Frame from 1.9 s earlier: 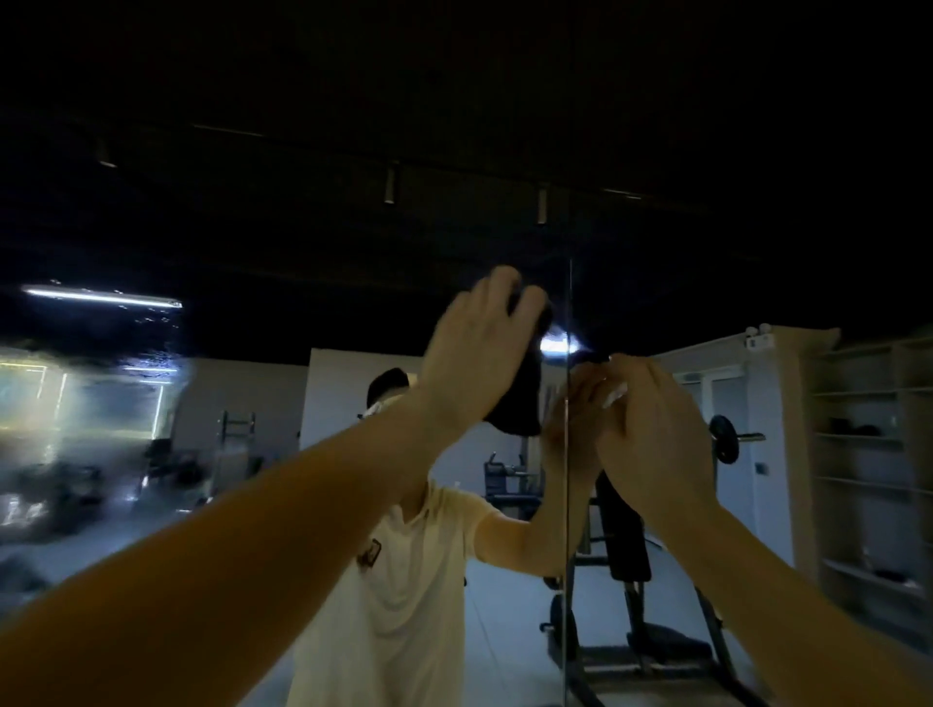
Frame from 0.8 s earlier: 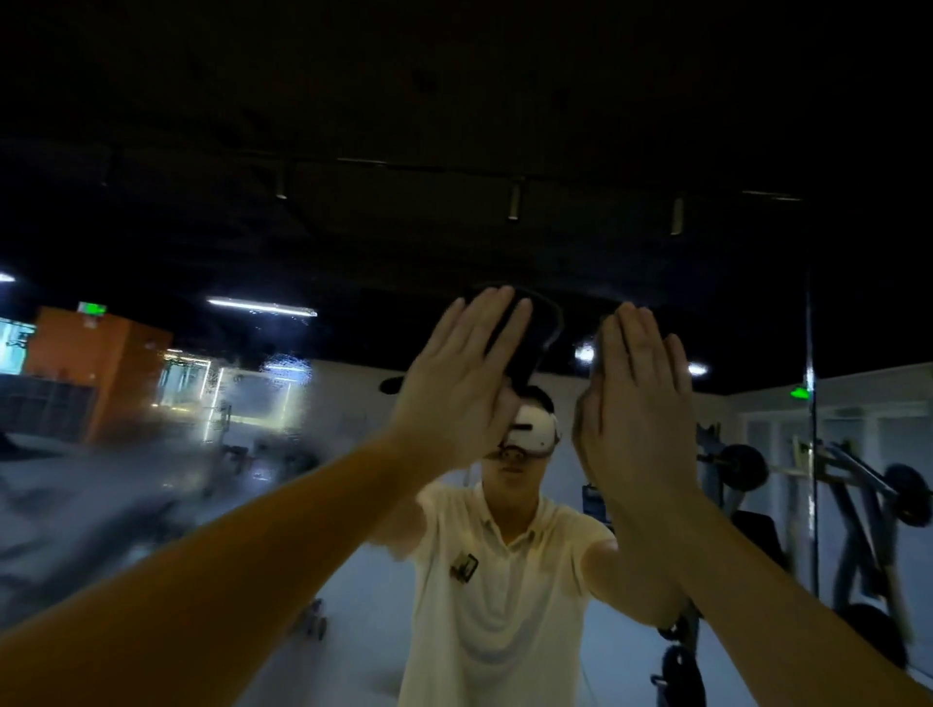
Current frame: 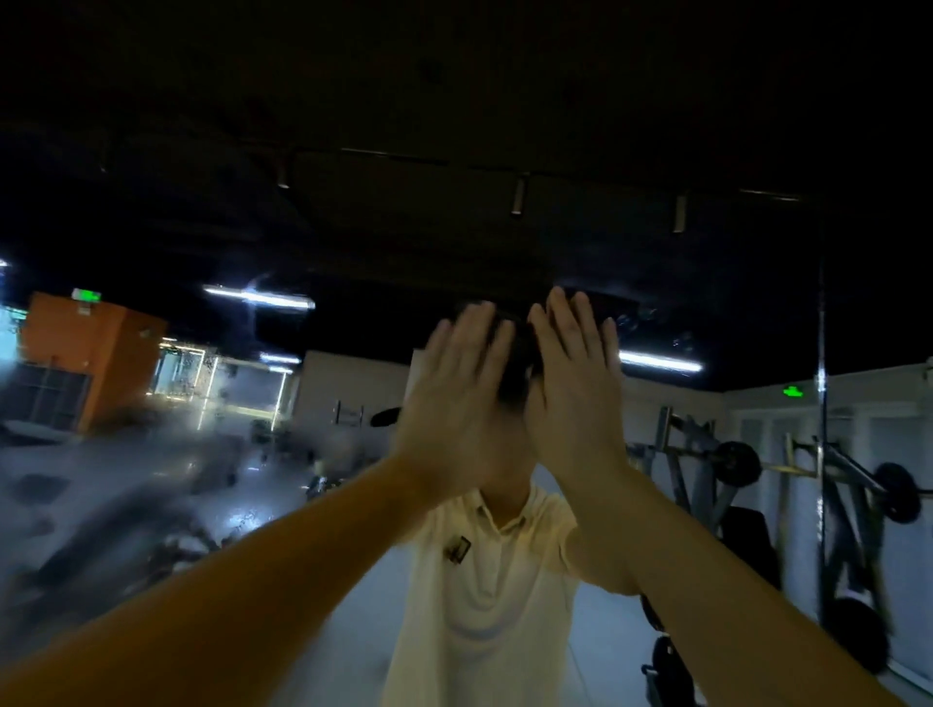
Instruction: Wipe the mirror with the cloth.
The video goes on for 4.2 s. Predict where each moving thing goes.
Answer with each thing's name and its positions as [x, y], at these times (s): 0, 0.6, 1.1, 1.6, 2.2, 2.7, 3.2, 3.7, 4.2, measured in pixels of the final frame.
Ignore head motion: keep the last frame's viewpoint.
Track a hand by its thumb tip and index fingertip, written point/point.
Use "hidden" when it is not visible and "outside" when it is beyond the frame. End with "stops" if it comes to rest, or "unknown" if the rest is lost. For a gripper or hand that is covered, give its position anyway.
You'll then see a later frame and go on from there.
black cloth: [510, 364] [345, 409] [444, 463] [288, 494] [439, 576] [226, 624] [378, 669] [231, 704] outside
left hand: [511, 394]/[502, 323] [351, 429]/[336, 361] [454, 503]/[440, 437] [299, 527]/[269, 458] [475, 615]/[444, 539] [240, 639]/[203, 572] [406, 699]/[375, 629] outside/[199, 667] outside
right hand: [537, 360]/[542, 307] [508, 421]/[538, 356] [501, 433]/[529, 373] [459, 462]/[482, 400] [454, 470]/[472, 404] [425, 543]/[435, 472] [433, 547]/[436, 474] stops

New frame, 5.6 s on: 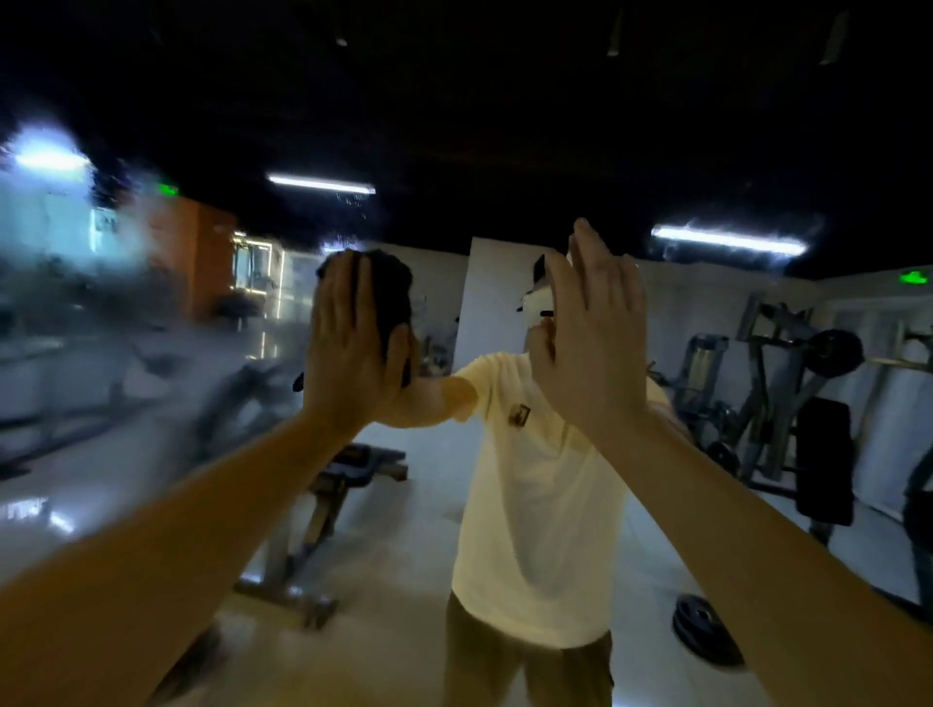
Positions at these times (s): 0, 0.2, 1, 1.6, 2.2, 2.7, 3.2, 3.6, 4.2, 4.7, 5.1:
black cloth: [383, 303] [425, 251] [388, 233] [301, 230] [314, 233] [238, 259] [386, 369] [159, 352] [374, 439] [204, 408] [244, 450]
left hand: [400, 325]/[365, 270] [445, 272]/[410, 215] [404, 253]/[366, 201] [321, 239]/[268, 210] [320, 256]/[303, 197] [257, 271]/[216, 233] [404, 404]/[402, 341] [174, 364]/[139, 325] [399, 472]/[394, 416] [218, 422]/[180, 381] [255, 461]/[220, 432]
right hand: [549, 314]/[560, 251] [513, 254]/[530, 190] [494, 277]/[520, 210] [476, 274]/[520, 208] [390, 272]/[412, 211] [388, 273]/[410, 213] [405, 321]/[410, 273] [362, 331]/[373, 274] [371, 348]/[377, 299] [358, 388]/[364, 336] [351, 390]/[362, 339]

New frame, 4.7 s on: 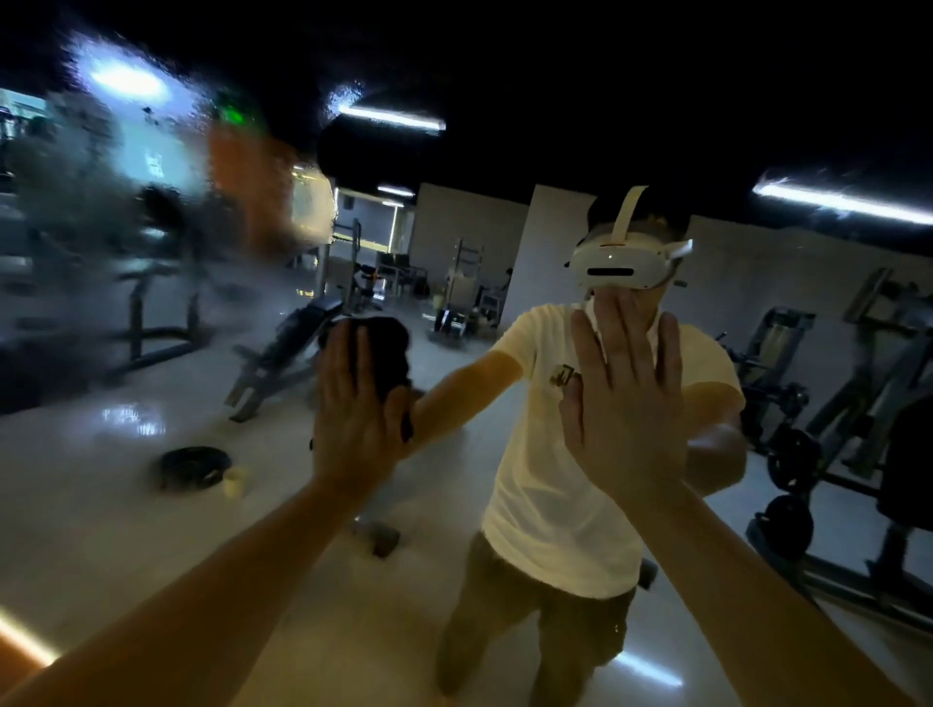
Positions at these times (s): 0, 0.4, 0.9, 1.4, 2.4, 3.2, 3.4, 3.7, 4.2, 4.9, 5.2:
black cloth: [382, 364] [425, 416] [435, 444] [377, 469] [496, 576] [547, 540] [473, 481] [424, 409] [444, 255] [307, 137] [378, 130]
left hand: [398, 382]/[357, 332] [441, 430]/[396, 392] [448, 470]/[416, 411] [396, 475]/[344, 454] [530, 595]/[466, 548] [571, 566]/[522, 507] [483, 494]/[436, 445] [441, 423]/[396, 375] [452, 293]/[437, 223] [322, 148]/[287, 96] [379, 160]/[376, 93]
right hand: [579, 364]/[595, 302] [577, 367]/[591, 305] [578, 374]/[586, 318] [579, 448]/[587, 385] [577, 445]/[586, 386] [567, 457]/[584, 385] [565, 454]/[580, 385] [572, 448]/[578, 381] [476, 296]/[494, 237] [398, 195]/[425, 130] [402, 195]/[425, 128]

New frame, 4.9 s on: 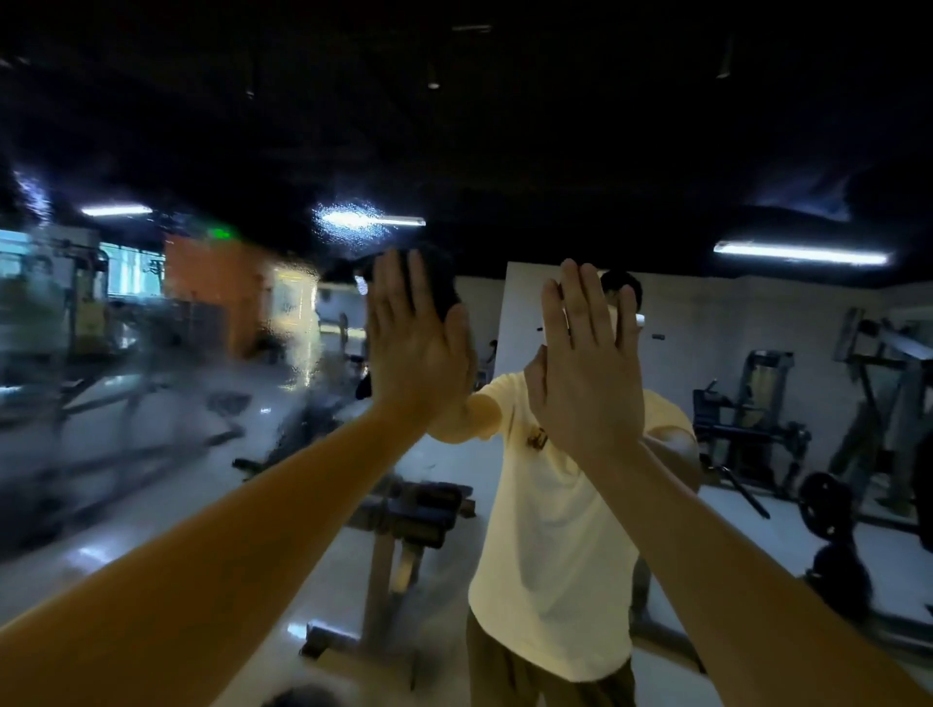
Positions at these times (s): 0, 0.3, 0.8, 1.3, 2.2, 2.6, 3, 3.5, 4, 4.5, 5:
black cloth: [433, 292] [511, 281] [298, 313] [484, 326] [426, 422] [348, 417] [355, 466] [320, 492] [440, 552] [336, 562] [377, 615]
left hand: [454, 302]/[410, 256] [518, 309]/[504, 248] [321, 315]/[270, 291] [502, 360]/[485, 302] [454, 446]/[417, 393] [365, 437]/[335, 394] [378, 477]/[328, 444] [334, 509]/[296, 467] [478, 591]/[451, 529] [354, 586]/[314, 535] [409, 627]/[351, 601]
right hand: [541, 340]/[559, 278] [546, 339]/[561, 276] [542, 346]/[565, 280] [539, 343]/[565, 279] [486, 408]/[495, 348] [481, 409]/[493, 350] [474, 424]/[488, 362] [473, 424]/[487, 363] [461, 494]/[466, 433] [483, 552]/[486, 496] [473, 552]/[477, 492]

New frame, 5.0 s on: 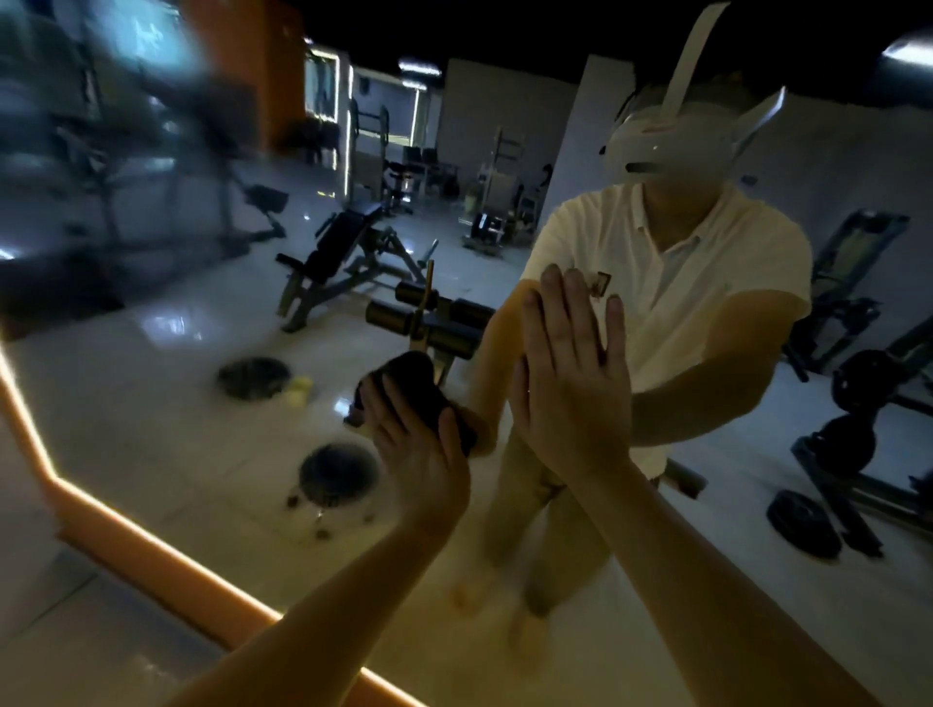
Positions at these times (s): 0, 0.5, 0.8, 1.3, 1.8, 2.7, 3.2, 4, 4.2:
black cloth: [411, 394] [373, 427] [513, 497] [519, 524] [448, 485] [440, 259] [361, 30] outside outside
left hand: [442, 408]/[385, 378] [386, 419]/[333, 415] [540, 522]/[491, 471] [538, 533]/[478, 503] [459, 494]/[410, 465] [447, 298]/[441, 230] [365, 83]/outside [352, 19]/outside outside
right hand: [523, 346]/[539, 280] [524, 359]/[533, 285] [526, 359]/[536, 285] [520, 359]/[533, 286] [518, 367]/[524, 290] [497, 301]/[499, 242] [439, 113]/[443, 30] [384, 39]/outside [393, 53]/outside

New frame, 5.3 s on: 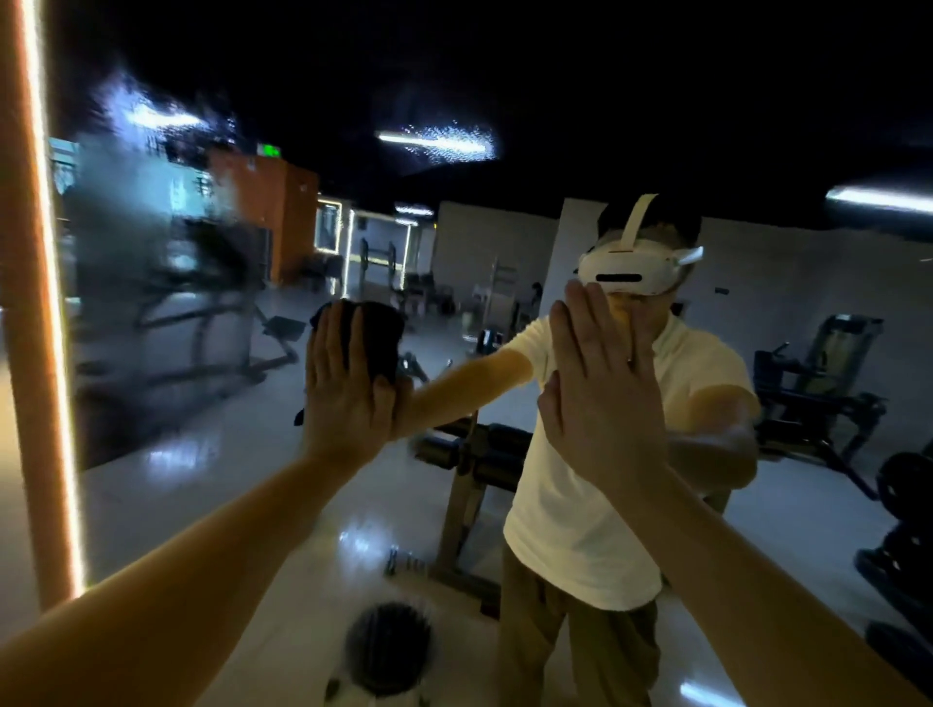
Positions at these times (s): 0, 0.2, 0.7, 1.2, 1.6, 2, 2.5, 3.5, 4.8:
black cloth: [372, 344] [359, 363] [464, 417] [320, 442] [516, 529] [355, 493] [381, 540] [419, 621] [409, 537]
left hand: [400, 368]/[366, 317] [376, 374]/[338, 337] [479, 452]/[465, 391] [334, 450]/[291, 433] [548, 551]/[521, 488] [377, 499]/[326, 470] [399, 540]/[349, 533] [414, 607]/[375, 627] [422, 529]/[368, 514]
right hand: [552, 363]/[566, 299] [551, 364]/[567, 299] [541, 405]/[542, 346] [510, 425]/[521, 358] [518, 428]/[518, 362] [514, 477]/[514, 413] [514, 483]/[512, 414] [518, 484]/[510, 418] [514, 488]/[508, 424]

